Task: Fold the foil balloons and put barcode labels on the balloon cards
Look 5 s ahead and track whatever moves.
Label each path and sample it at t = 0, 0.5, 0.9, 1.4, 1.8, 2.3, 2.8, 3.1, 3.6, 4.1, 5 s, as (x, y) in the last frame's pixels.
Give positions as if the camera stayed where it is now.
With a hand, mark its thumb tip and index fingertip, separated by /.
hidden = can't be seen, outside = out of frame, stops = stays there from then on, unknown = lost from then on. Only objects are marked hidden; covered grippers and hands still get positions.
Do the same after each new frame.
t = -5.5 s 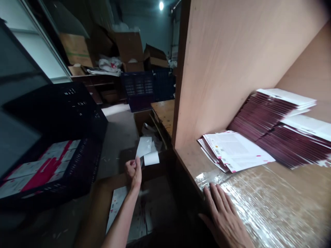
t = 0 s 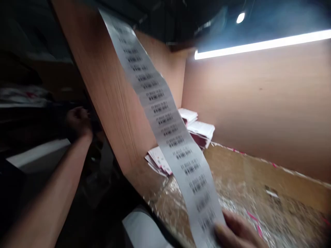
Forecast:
long strip of barcode labels: hidden (146, 169) (155, 166) (139, 171) (136, 178) (136, 178) (125, 172) (131, 173) (133, 176) (123, 179) (117, 178)
white barcode label: hidden hidden hidden hidden hidden outside (148, 212) (153, 215) (157, 218) stops
white barcode label: hidden hidden hidden hidden hidden hidden hidden hidden hidden outside (161, 227)
left hand: (86, 108)/(96, 106) outside outside outside outside outside outside outside outside outside outside

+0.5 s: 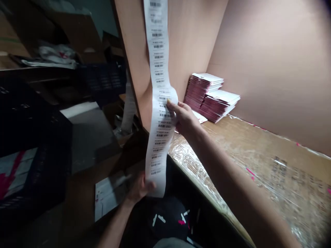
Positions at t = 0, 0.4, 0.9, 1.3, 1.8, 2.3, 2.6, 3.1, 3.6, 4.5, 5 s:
long strip of barcode labels: (162, 103) (169, 109) (154, 113) (152, 117) (152, 117) (143, 114) (148, 115) (150, 117) (142, 117) (137, 116) (140, 115)
white barcode label: hidden hidden hidden hidden (160, 167) (159, 144) (162, 148) (165, 149) stops
white barcode label: hidden hidden hidden hidden hidden hidden hidden hidden (135, 183) (168, 152) (166, 158)
left hand: (153, 179)/(159, 178) (154, 187)/(155, 183) (161, 191)/(163, 182) (160, 188)/(162, 187) (153, 183)/(156, 186) (133, 183)/(136, 180) (139, 183)/(142, 181) (145, 192)/(149, 189) (140, 188)/(144, 184) (131, 181)/(134, 179) (136, 186)/(139, 186)
right hand: (166, 99)/(164, 104) (172, 116)/(174, 117) (157, 187)/(154, 182) (157, 187)/(151, 183) (165, 161)/(163, 165) (162, 146)/(160, 143) (163, 153)/(160, 153) (152, 174)/(154, 162) (141, 184)/(139, 182) (173, 158)/(168, 156) (166, 170)/(164, 165)

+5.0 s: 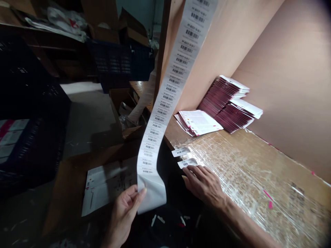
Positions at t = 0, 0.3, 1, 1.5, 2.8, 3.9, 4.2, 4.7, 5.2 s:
long strip of barcode labels: (164, 107) (168, 109) (165, 105) (165, 107) (174, 108) (179, 110) (177, 112) (172, 111) (193, 110)
white barcode label: hidden (153, 182) (153, 179) (167, 166) (200, 174) stops
white barcode label: hidden hidden hidden hidden (158, 178) (161, 181) (225, 170) (209, 185) (214, 189)
left hand: (149, 190)/(151, 190) (154, 194)/(156, 186) (151, 191)/(154, 188) (145, 186)/(146, 183) (156, 192)/(159, 184) (163, 197)/(162, 206) (154, 187)/(154, 189) (158, 184)/(155, 181) (171, 198)/(173, 194)
right hand: (184, 176)/(181, 170) (164, 186)/(166, 170) (160, 181)/(162, 167) (179, 162)/(174, 164) (167, 185)/(164, 174) (160, 185)/(158, 190) (230, 174)/(224, 169) (212, 198)/(205, 192) (178, 190)/(177, 173)

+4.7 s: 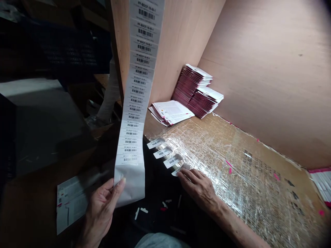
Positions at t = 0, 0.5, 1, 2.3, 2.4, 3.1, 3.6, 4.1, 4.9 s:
long strip of barcode labels: (137, 103) (155, 100) (144, 98) (137, 105) (146, 103) (147, 96) (146, 99) (145, 107) (152, 107)
white barcode label: hidden (145, 170) (144, 173) (193, 181) (196, 181) stops
white barcode label: hidden hidden hidden (134, 159) (143, 164) (142, 176) (168, 163) (204, 192) (221, 174)
white barcode label: hidden hidden hidden hidden hidden hidden hidden (146, 158) (151, 165)
left hand: (128, 181)/(127, 179) (141, 191)/(146, 187) (142, 188)/(145, 184) (132, 186)/(132, 183) (137, 191)/(139, 194) (139, 191)/(144, 184) (138, 190)/(139, 187) (142, 186)/(135, 178) (142, 192)/(140, 187)
right hand: (184, 180)/(178, 176) (148, 181)/(147, 165) (147, 182)/(142, 177) (194, 199)/(188, 192) (181, 195)/(181, 176) (143, 185)/(135, 185) (181, 162)/(175, 163) (212, 205)/(204, 200) (220, 189)/(218, 186)

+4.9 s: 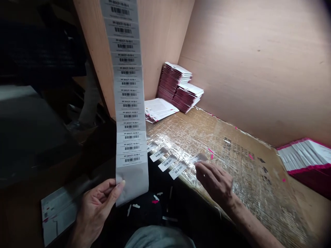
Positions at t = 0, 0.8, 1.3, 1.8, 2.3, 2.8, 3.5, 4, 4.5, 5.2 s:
long strip of barcode labels: (129, 105) (139, 102) (125, 87) (131, 95) (125, 107) (136, 100) (119, 88) (138, 124) (130, 103) hidden
white barcode label: (198, 159) (191, 178) stops
white barcode label: (132, 159) (144, 164) (134, 163) (156, 154) (204, 186) stops
white barcode label: hidden hidden hidden hidden (140, 151) (145, 159) (116, 168) hidden hidden (238, 208)
left hand: (124, 185)/(124, 182) (135, 188)/(137, 191) (135, 182)/(137, 173) (132, 181)/(133, 174) (131, 177)/(124, 172) (139, 184)/(141, 177) (132, 179)/(135, 172) unknown
right hand: (197, 172)/(194, 169) (167, 186)/(169, 165) (132, 177)/(124, 177) (166, 150)/(161, 151) (209, 199)/(202, 195) (167, 185)/(169, 163) (131, 177)/(125, 173) (146, 163)/(142, 158) (162, 190)/(161, 180) (235, 199)/(233, 206)

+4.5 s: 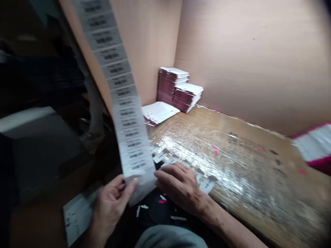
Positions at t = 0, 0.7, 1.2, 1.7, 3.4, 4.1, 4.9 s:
long strip of barcode labels: (126, 110) hidden hidden (129, 119) (126, 119) (108, 91) (107, 97)
white barcode label: hidden (241, 202) (229, 207) hidden (223, 197) stops
white barcode label: hidden hidden hidden hidden (136, 151) (123, 159) (128, 167)
right hand: (161, 187)/(160, 177) (242, 195)/(243, 202) (231, 206)/(231, 208) unknown

